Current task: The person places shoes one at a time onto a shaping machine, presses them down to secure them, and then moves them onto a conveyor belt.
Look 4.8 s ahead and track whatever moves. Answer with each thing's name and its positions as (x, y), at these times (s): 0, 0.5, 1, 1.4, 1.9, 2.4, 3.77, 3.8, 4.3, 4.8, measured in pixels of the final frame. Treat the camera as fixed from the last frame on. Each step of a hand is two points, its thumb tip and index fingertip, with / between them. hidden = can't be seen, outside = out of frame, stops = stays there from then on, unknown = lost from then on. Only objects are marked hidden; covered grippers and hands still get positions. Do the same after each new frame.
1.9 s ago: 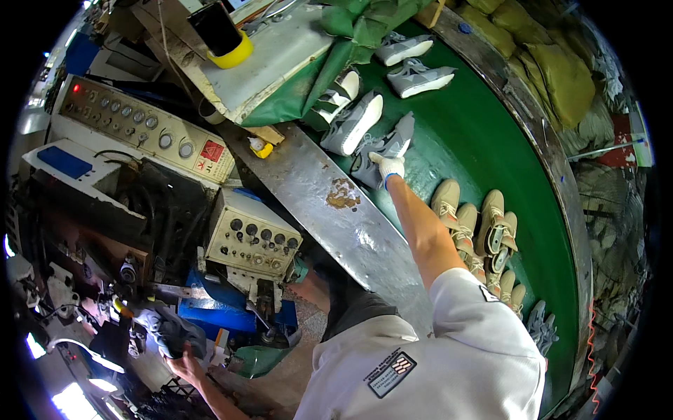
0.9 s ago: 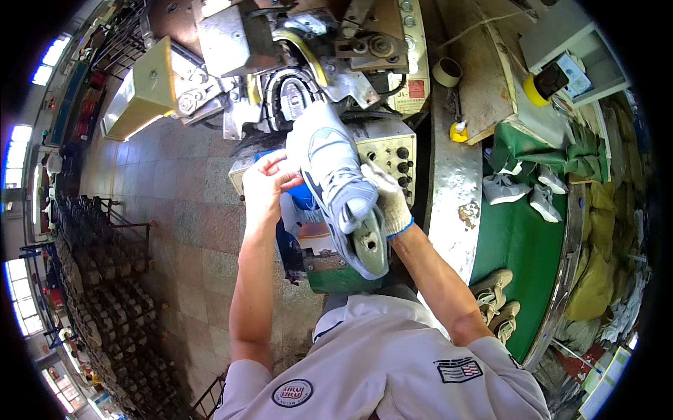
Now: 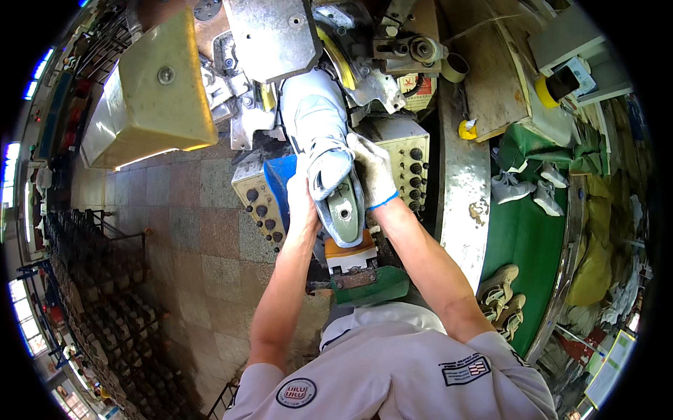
gray sneaker on a last: hidden (307, 231) (315, 227) (297, 264) (463, 252) (529, 253) (533, 250) stops
gray sneaker on a last: (324, 157) (322, 161) (322, 161) (322, 161) (322, 161) (307, 170) (511, 259) stops
gray sneaker on a last: (511, 189) (511, 189) (511, 189) (511, 189) (511, 189) (511, 189) (514, 210) (517, 213) (437, 225) (331, 172)
left hand: (310, 164)/(320, 155) (302, 231)/(293, 221) (327, 232)/(299, 227) (313, 276)/(279, 265) (414, 275)/(396, 234) (305, 176)/(292, 161) (434, 252)/(429, 247) (432, 247)/(427, 244) (399, 179)/(395, 179) (274, 155)/(269, 136)
right hand: (353, 137)/(342, 134) (421, 179)/(404, 168) (458, 219)/(447, 209) (447, 238)/(437, 219) (450, 314)/(450, 273) (521, 268)/(523, 266) (510, 213)/(507, 212) (512, 218)/(509, 214) (448, 210)/(434, 200) (357, 152)/(341, 137)

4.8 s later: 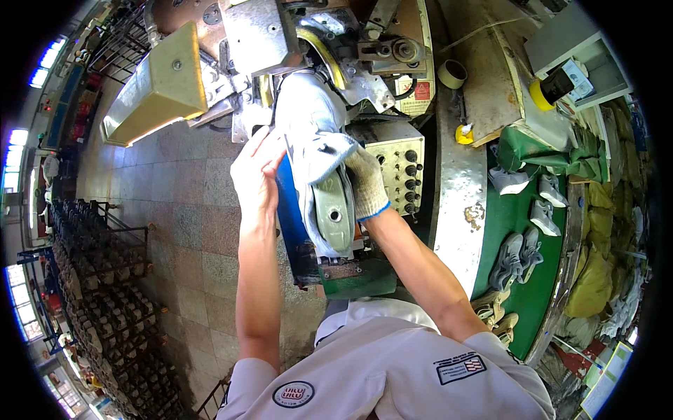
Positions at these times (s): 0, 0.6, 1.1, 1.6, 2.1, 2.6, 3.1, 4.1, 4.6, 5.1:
gray sneaker on a last: (319, 163) (314, 153) (316, 151) (312, 157) (304, 156) (297, 155) (289, 154) hidden hidden (312, 223)
gray sneaker on a last: (544, 218) (544, 218) (544, 218) (544, 218) (544, 218) (544, 224) (511, 221) (310, 154) (314, 154) (305, 158)
left hand: (269, 147)/(267, 131) (291, 153)/(316, 151) (294, 153)/(317, 149) (323, 187)/(293, 168) (310, 164)/(284, 160) (316, 170)/(291, 166) (298, 184)/(277, 165) (276, 136)/(273, 128) (289, 150)/(318, 148) (304, 225)/(289, 220)
right hand: (344, 145)/(331, 133) (337, 140)/(331, 136) (337, 142)/(334, 137) (471, 223)/(462, 218) (535, 235)/(531, 242) (544, 222)/(539, 224) (506, 223)/(492, 211) (333, 139)/(324, 131) (336, 150)/(335, 136) (398, 183)/(398, 170)

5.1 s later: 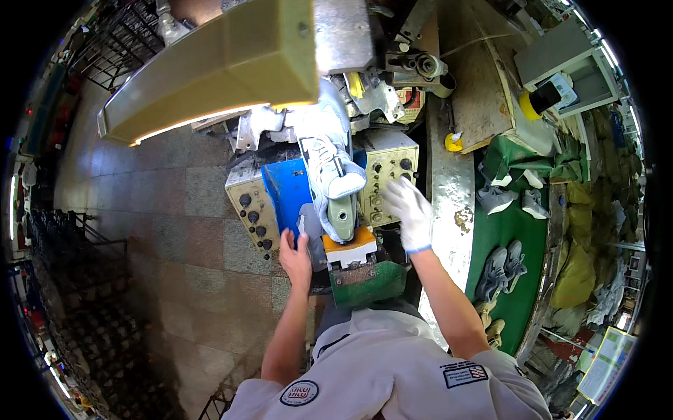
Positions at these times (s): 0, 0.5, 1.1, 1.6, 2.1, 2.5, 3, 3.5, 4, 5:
gray sneaker on a last: (311, 233) (317, 228) (385, 261) (503, 280) (510, 282) stops
gray sneaker on a last: (330, 163) (330, 163) (330, 163) (302, 172) (242, 177) (302, 237) (302, 237) (302, 237) (305, 235) (309, 232)
gray sneaker on a last: (495, 199) (495, 199) (495, 199) (495, 199) (492, 206) (507, 226) (425, 220) (345, 164) (330, 157) (334, 169)
left hand: (304, 235)/(287, 230) (330, 244)/(304, 234) (390, 322)/(373, 300) (320, 191)/(290, 178) (258, 229)/(250, 212) (283, 245)/(278, 246) (375, 195)/(365, 181) (298, 166)/(284, 148) (298, 166)/(309, 157) (330, 243)/(325, 249)
right hand: (406, 192)/(402, 179) (447, 219)/(441, 206) (407, 264)/(393, 223) (511, 252)/(510, 255) (483, 198)/(486, 218) (505, 236)/(486, 224) (431, 211)/(407, 204) (361, 156)/(347, 144) (348, 149)/(337, 147) (441, 214)/(430, 203)

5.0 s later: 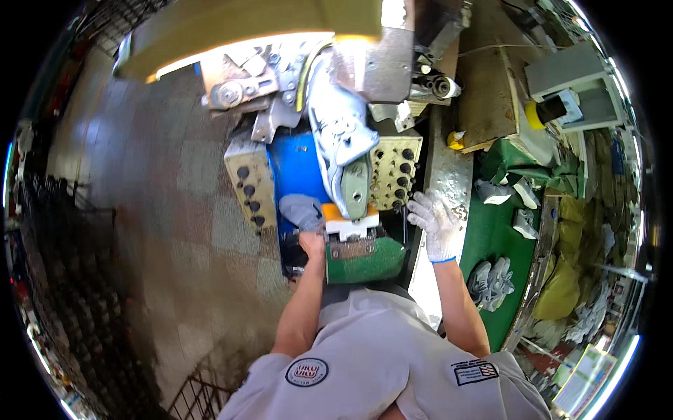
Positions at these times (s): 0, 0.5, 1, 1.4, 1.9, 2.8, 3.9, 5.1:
gray sneaker on a last: (302, 213) (275, 249) (441, 247) (474, 265) (475, 273) stops
gray sneaker on a last: (342, 136) (342, 136) (342, 136) (321, 145) (316, 196) (316, 196) hidden (289, 235)
gray sneaker on a last: (492, 192) (492, 192) (492, 192) (492, 192) (492, 200) (386, 179) (343, 131) (343, 133)
left hand: (322, 225)/(316, 231) (286, 278)/(275, 253) (349, 203)/(346, 198) (325, 156)/(293, 142) (256, 224)/(252, 229) (330, 154)/(323, 141) (311, 137)/(326, 135) (295, 246)/(271, 234)
right hand: (439, 203)/(429, 192) (436, 221)/(418, 204) (474, 212)/(454, 204) (488, 237)/(488, 243) (485, 194)/(487, 212) (405, 170)/(382, 155) (361, 127)/(350, 132) (441, 213)/(427, 199)

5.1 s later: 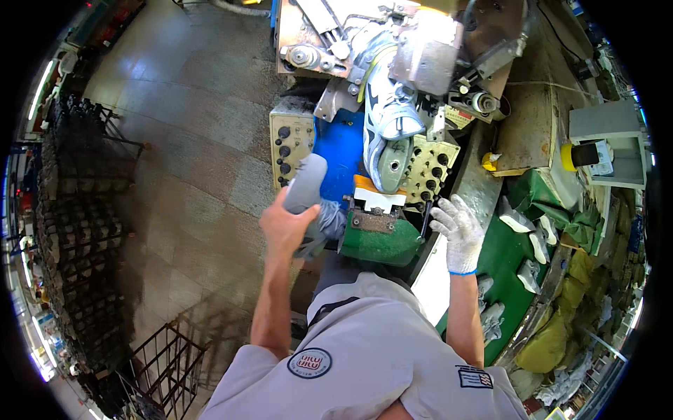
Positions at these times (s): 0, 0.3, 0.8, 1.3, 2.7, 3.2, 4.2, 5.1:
gray sneaker on a last: (311, 202) (408, 216) (491, 306) (501, 313) stops
gray sneaker on a last: (388, 118) (388, 118) (363, 121) hidden (365, 170) (348, 177) (328, 185) (453, 252)
gray sneaker on a last: (529, 276) (529, 276) (529, 276) (529, 276) (395, 162) (379, 112) (389, 111) (389, 111)
left hand: (319, 206)/(298, 191) (392, 210)/(384, 178) (370, 125)/(338, 102) (319, 144)/(302, 134) (376, 124)/(371, 111) (355, 100)/(357, 100) (334, 211)/(314, 194) (379, 208)/(378, 199)
right hand: (464, 212)/(454, 198) (455, 216)/(407, 189) (500, 308)/(496, 301) (517, 285)/(512, 294) (437, 162)/(422, 148) (403, 113)/(392, 105) (466, 210)/(460, 199) (493, 245)/(483, 227)

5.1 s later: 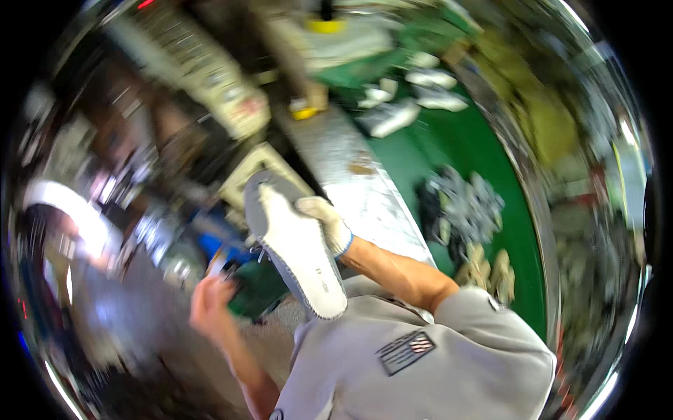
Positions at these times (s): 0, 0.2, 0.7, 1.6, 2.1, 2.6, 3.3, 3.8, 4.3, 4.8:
gray sneaker on a last: (294, 244) (416, 212) (498, 198) hidden hidden hidden hidden hidden hidden hidden
gray sneaker on a last: (160, 239) (174, 243) (160, 257) (208, 285) (208, 285) (214, 287) (222, 289) (239, 276) (229, 258) (183, 347)
gray sneaker on a last: (388, 118) (388, 118) (388, 118) (276, 214) (191, 228) (183, 226) stops
left hand: (215, 286)/(214, 279) (167, 257)/(158, 256) (166, 257)/(157, 257) (216, 207)/(221, 200) (160, 248)/(153, 237) (167, 235)/(182, 226) (247, 300)/(222, 287) (256, 277)/(247, 273) (243, 255)/(232, 254) (182, 343)/(183, 328)
right hand: (304, 204)/(286, 203) (426, 170)/(412, 173) (409, 133)/(421, 143) (282, 190)/(264, 196) (180, 205)/(181, 207) (177, 202)/(176, 207) (289, 186)/(276, 189) (313, 190)/(307, 186) (310, 191)/(311, 186) (225, 259)/(219, 243)

